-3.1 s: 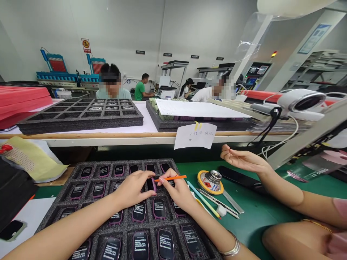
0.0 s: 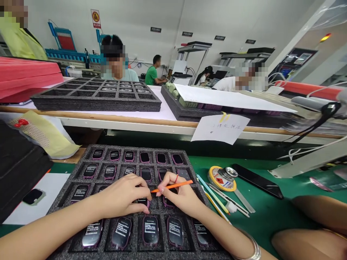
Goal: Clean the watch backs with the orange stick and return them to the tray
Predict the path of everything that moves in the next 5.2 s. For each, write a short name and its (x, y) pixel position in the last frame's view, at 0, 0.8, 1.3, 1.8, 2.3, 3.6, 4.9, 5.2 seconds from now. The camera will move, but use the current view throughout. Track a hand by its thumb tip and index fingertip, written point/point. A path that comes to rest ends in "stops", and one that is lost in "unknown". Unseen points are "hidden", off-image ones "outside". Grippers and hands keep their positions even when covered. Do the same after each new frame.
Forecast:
orange stick: (172, 186) (171, 192) (205, 189) (203, 188) (196, 191) (220, 185) (216, 183) (214, 182)
left hand: (147, 210)/(148, 202) (147, 212)/(149, 190) (162, 205)/(167, 199) (173, 210)/(173, 197) (171, 209)/(171, 189) (191, 207)/(195, 198) (163, 199)/(159, 204) (152, 246)/(160, 232)
right hand: (156, 186)/(163, 190) (155, 191)/(160, 196) (188, 179)/(186, 181) (188, 181)/(184, 184) (181, 185)/(184, 195) (212, 179)/(202, 184) (207, 179)/(199, 187) (203, 178)/(197, 186)

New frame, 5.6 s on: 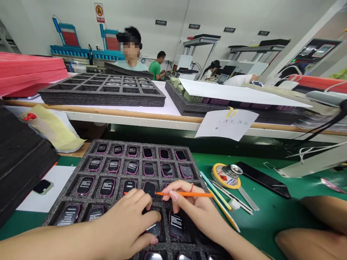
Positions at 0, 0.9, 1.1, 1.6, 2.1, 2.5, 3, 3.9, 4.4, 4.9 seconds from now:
orange stick: (184, 194) (205, 204) (186, 209) (188, 222) (188, 224) (229, 235) outside (241, 234) (226, 234) (216, 229)
left hand: (153, 240)/(158, 224) (146, 229)/(162, 226) (156, 237)/(160, 229) (153, 244)/(159, 219) (154, 244)/(158, 218) (152, 232)/(162, 216) (152, 229)/(162, 218) (178, 236)/(187, 228) (170, 228)/(183, 226) (169, 227)/(180, 215)
right hand: (169, 189)/(163, 192) (187, 199)/(186, 209) (172, 204)/(176, 211) (170, 214)/(175, 224) (171, 217)/(175, 228) (203, 217)/(203, 222) (192, 243)/(186, 238) (223, 221)/(211, 211) (204, 222)/(198, 222) (197, 219)/(191, 224)

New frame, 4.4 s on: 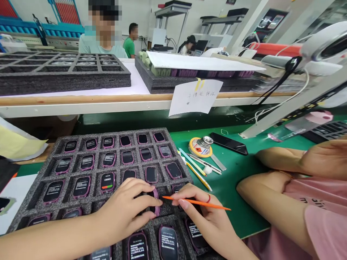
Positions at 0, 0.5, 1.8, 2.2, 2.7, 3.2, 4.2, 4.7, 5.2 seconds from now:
orange stick: (196, 202) (188, 200) (231, 198) (211, 181) (206, 182) (230, 191) (175, 255) (191, 254) (224, 256)
purple smartwatch: (178, 190) hidden (182, 202) (181, 200) (180, 198) (183, 196) stops
purple smartwatch: (138, 247) (138, 247) (138, 247) (138, 247) (138, 247) (142, 247) outside outside hidden
left hand: (150, 210)/(161, 206) (150, 210)/(157, 196) (188, 213)/(186, 197) (181, 205)/(185, 197) (180, 207)/(185, 189) outside/(155, 250) outside/(134, 255) outside/(142, 250) outside/(176, 244)
right hand: (178, 197)/(172, 199) (172, 196)/(167, 202) (209, 185)/(201, 186) (195, 180)/(190, 190) (191, 181)/(188, 190) (204, 187)/(201, 191) (149, 247)/(154, 258) (178, 246)/(176, 253) (219, 249)/(206, 245)

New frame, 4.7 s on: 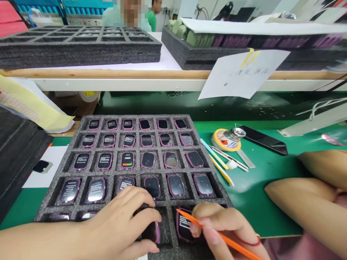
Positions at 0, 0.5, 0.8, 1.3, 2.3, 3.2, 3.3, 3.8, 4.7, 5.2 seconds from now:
orange stick: (220, 235) (259, 246) (250, 230) (242, 228) (307, 253) (265, 213) (267, 215) (275, 224) (134, 105) (139, 107)
purple smartwatch: (185, 227) (187, 219) (186, 224) (184, 230) hidden hidden hidden hidden hidden hidden
left hand: (154, 238)/(160, 221) (202, 254)/(193, 224) (191, 241)/(188, 225) (180, 235)/(189, 226) (233, 256)/(224, 226) (216, 226)/(226, 229) (218, 224)/(229, 227) (221, 231)/(230, 226) (130, 131)/(130, 126) (123, 129)/(126, 125)
right hand: (204, 225)/(201, 231) (253, 238)/(236, 231) (221, 212)/(211, 225) (212, 213)/(207, 232) (296, 239)/(283, 229) (242, 204)/(232, 218) (243, 206)/(231, 217) (246, 208)/(233, 223) (120, 99)/(125, 110) (126, 103)/(127, 112)

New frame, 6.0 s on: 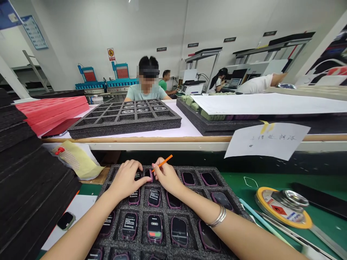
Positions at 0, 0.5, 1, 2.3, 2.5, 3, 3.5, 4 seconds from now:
orange stick: (162, 163) (154, 161) (148, 160) (144, 159) (140, 161) (134, 169) (135, 169) (136, 174)
left hand: (148, 179)/(144, 172) (139, 181)/(138, 177) (136, 181)/(134, 170) (123, 169)/(122, 170) (122, 170)/(123, 169) (123, 172)/(122, 166) (122, 173)/(123, 168) (121, 176)/(124, 171)
right hand: (152, 163)/(156, 169) (141, 161)/(142, 164) (136, 160)/(136, 161) (133, 159)/(133, 161) (133, 160)/(131, 162) (127, 169)/(123, 166) (130, 167)/(129, 168) (131, 175)/(131, 175)

